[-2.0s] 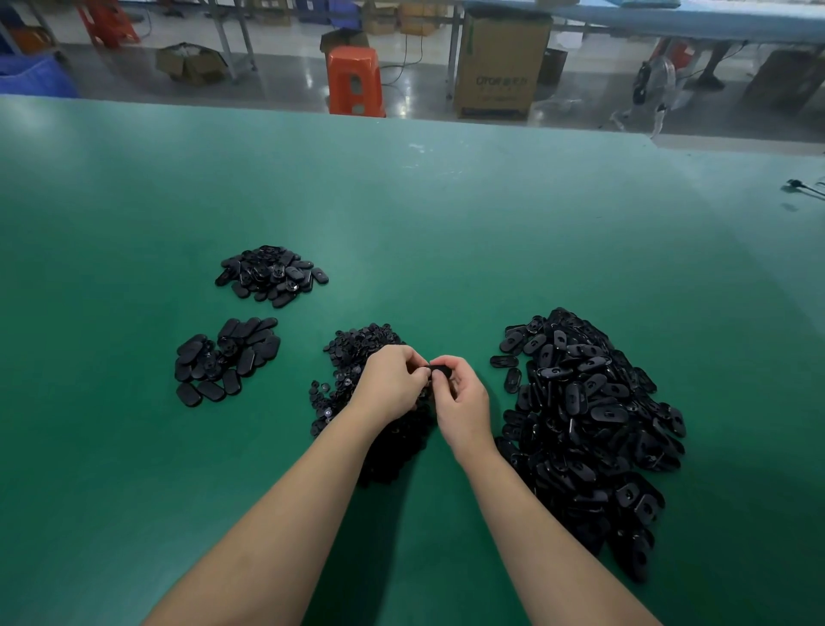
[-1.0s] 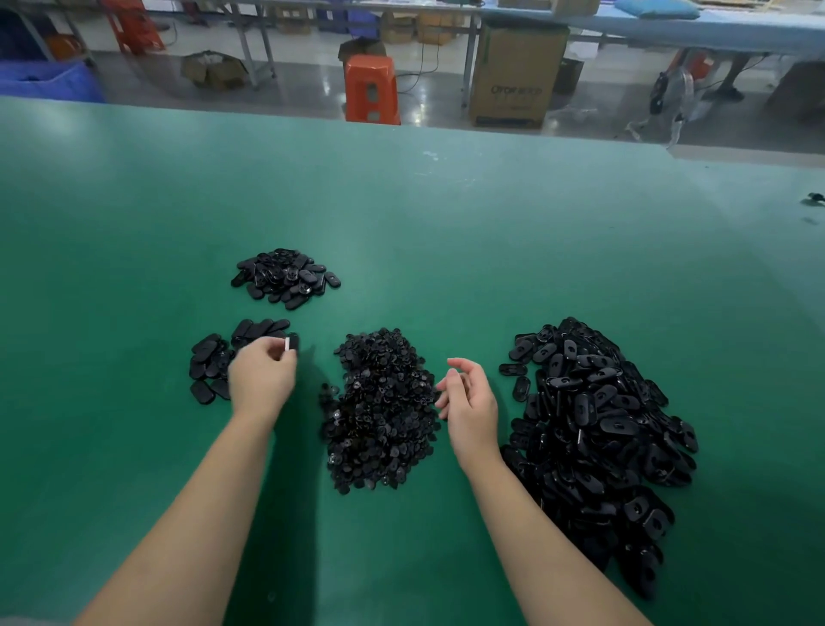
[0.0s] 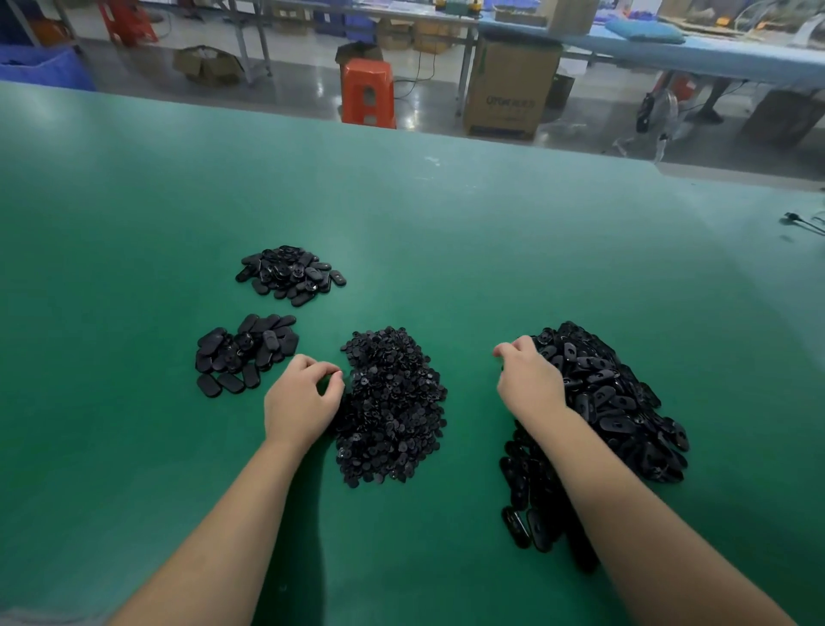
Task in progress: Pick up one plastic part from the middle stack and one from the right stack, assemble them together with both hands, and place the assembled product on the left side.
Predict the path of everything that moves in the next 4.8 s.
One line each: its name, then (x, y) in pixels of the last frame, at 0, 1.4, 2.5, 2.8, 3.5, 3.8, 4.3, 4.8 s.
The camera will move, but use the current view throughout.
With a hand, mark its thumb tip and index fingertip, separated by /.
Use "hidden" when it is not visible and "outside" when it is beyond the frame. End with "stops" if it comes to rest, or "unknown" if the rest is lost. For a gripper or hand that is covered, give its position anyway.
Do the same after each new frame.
left hand: (337, 372)/(339, 375) (342, 375)/(342, 380) (334, 373)/(337, 379) (336, 374)/(340, 373) (334, 377)/(341, 370) (327, 379)/(331, 369) (341, 381)/(338, 385) (348, 359)/(360, 346)
right hand: (513, 370)/(500, 354) (469, 366)/(469, 358) (470, 371)/(466, 370) stops

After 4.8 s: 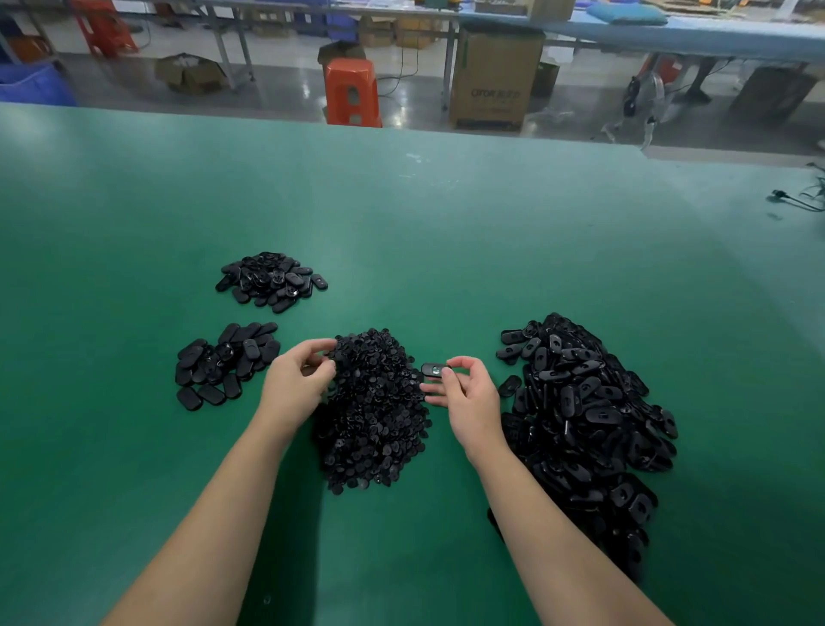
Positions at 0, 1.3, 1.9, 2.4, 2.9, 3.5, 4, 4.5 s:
small black plastic button: (325, 358) (424, 372) (430, 369) hidden hidden hidden hidden hidden
left hand: (329, 364)/(339, 350) (420, 364)/(428, 362) (419, 368)/(427, 367) (423, 367)/(431, 369) (429, 366)/(435, 368) stops

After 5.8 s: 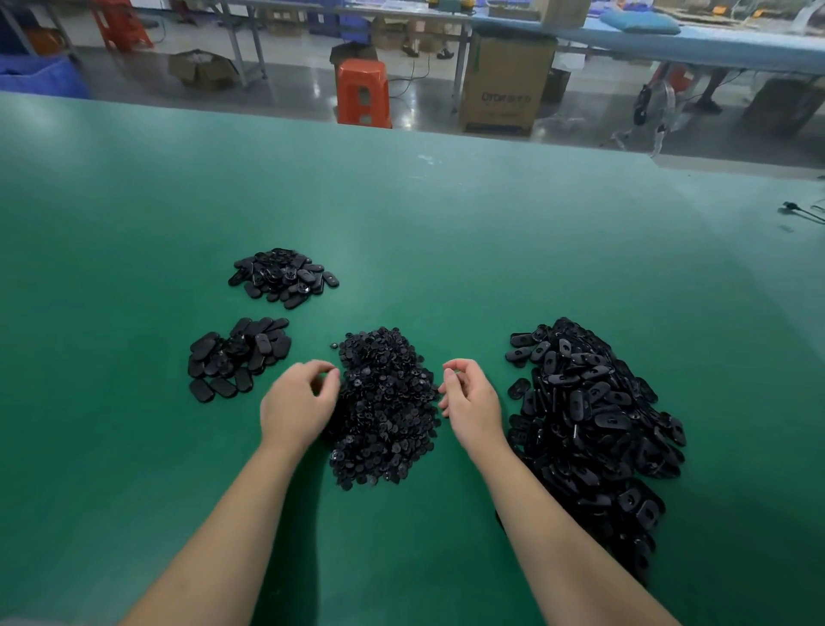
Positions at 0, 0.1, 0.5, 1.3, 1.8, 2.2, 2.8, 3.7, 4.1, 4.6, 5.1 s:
black oval plastic shell: (518, 388) (518, 388) (502, 373) (470, 343) (455, 366) stops
small black plastic button: hidden hidden hidden hidden hidden hidden hidden (427, 359) (435, 364) (444, 362) hidden
left hand: (333, 369)/(336, 370) (341, 370)/(343, 375) (340, 379)/(344, 373) (344, 382)/(347, 386) (348, 383)/(350, 382) (340, 384)/(342, 388) (332, 380)/(342, 371) (423, 357)/(430, 358) (427, 359)/(440, 353) (436, 360)/(445, 361) (436, 373)/(439, 372)
right hand: (446, 372)/(440, 371) (446, 371)/(438, 371) (508, 380)/(515, 363) (472, 350)/(471, 342) (462, 371)/(459, 365) (457, 377)/(454, 366) (456, 375)/(455, 358) (461, 377)/(455, 360) (458, 377)/(456, 360) (448, 372)/(446, 381) (455, 374)/(455, 359)

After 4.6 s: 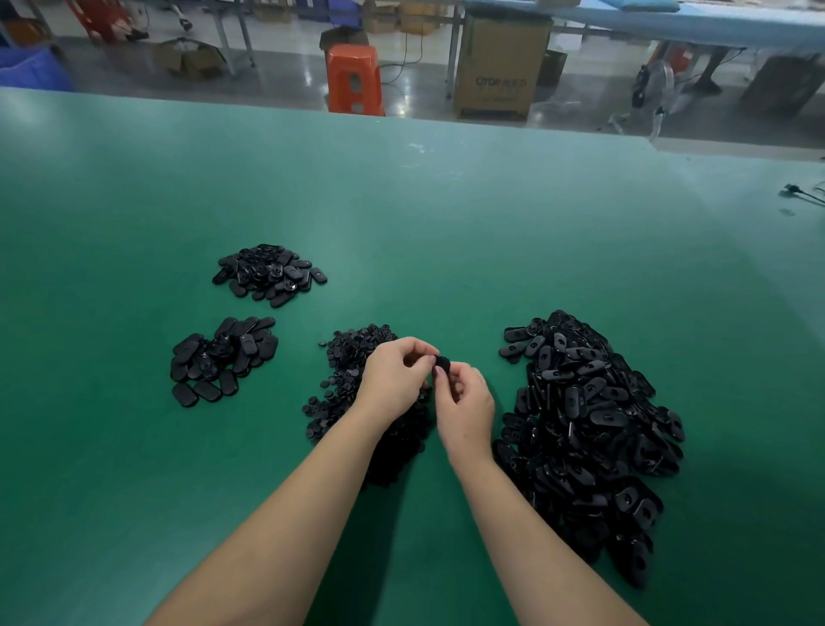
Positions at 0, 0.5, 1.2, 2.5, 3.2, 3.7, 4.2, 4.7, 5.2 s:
black oval plastic shell: (442, 364) (447, 367) (448, 369) (452, 368) (442, 369) (242, 367) hidden hidden hidden
left hand: (427, 358)/(435, 359) (427, 371)/(430, 370) (436, 367)/(436, 368) (441, 375)/(446, 374) (436, 372)/(433, 377) (248, 368)/(242, 362) (314, 346)/(323, 339) (317, 348)/(322, 350) (308, 348)/(310, 353)
right hand: (439, 370)/(438, 379) (446, 372)/(447, 356) (457, 373)/(452, 369) (451, 373)/(445, 362) (450, 373)/(437, 364) (440, 371)/(434, 367) (437, 374)/(428, 376) (426, 383)/(419, 384) (518, 356)/(514, 346)

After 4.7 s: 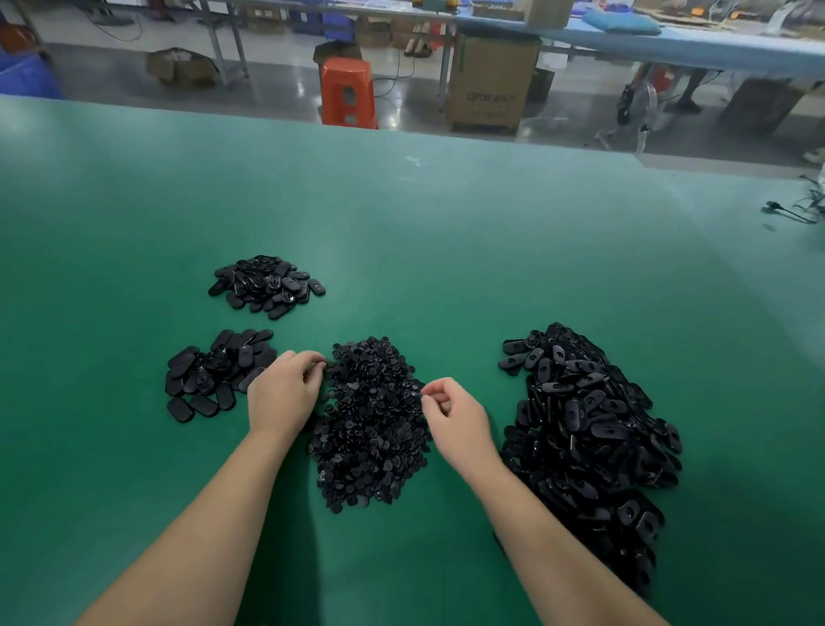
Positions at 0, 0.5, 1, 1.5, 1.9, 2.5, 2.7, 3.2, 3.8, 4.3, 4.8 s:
black oval plastic shell: hidden hidden hidden hidden hidden (505, 388) (500, 390) (496, 376) (450, 387) (450, 379) (451, 379)
small black plastic button: hidden hidden hidden hidden hidden hidden hidden hidden hidden (312, 357) (418, 354)
left hand: (316, 361)/(321, 363) (307, 362)/(308, 367) (307, 361)/(309, 367) (307, 361)/(307, 367) (309, 361)/(307, 368) (310, 362)/(308, 369) (309, 363)/(309, 370) (307, 362)/(307, 369) (304, 360)/(305, 362) (304, 357)/(313, 351) (415, 355)/(417, 355)
right hand: (427, 397)/(420, 398) (517, 369)/(513, 359) (505, 372)/(517, 359) (507, 364)/(519, 364) (508, 389)/(506, 364) (508, 373)/(503, 370) (516, 385)/(492, 370) (496, 374)/(501, 368) (452, 387)/(451, 382) (447, 387)/(450, 367) (454, 388)/(444, 378)

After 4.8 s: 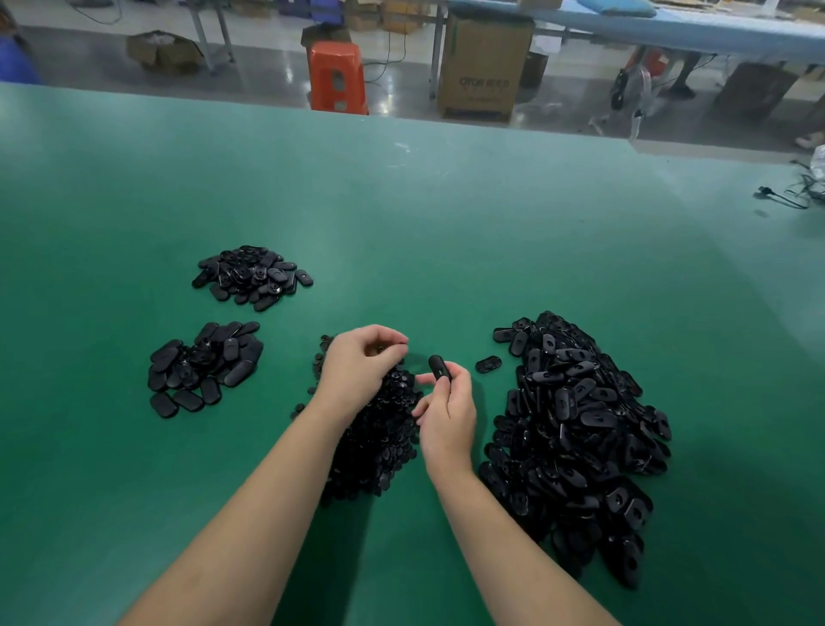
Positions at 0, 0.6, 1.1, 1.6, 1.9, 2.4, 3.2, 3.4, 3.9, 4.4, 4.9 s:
small black plastic button: (406, 345) (413, 364) (425, 376) hidden hidden hidden hidden hidden hidden hidden hidden
left hand: (403, 346)/(405, 345) (409, 366)/(411, 364) (419, 375)/(419, 375) (432, 374)/(434, 380) (426, 380)/(432, 381) (424, 378)/(427, 372) (430, 376)/(435, 376) (433, 374)/(429, 370) (429, 377)/(424, 376) stops

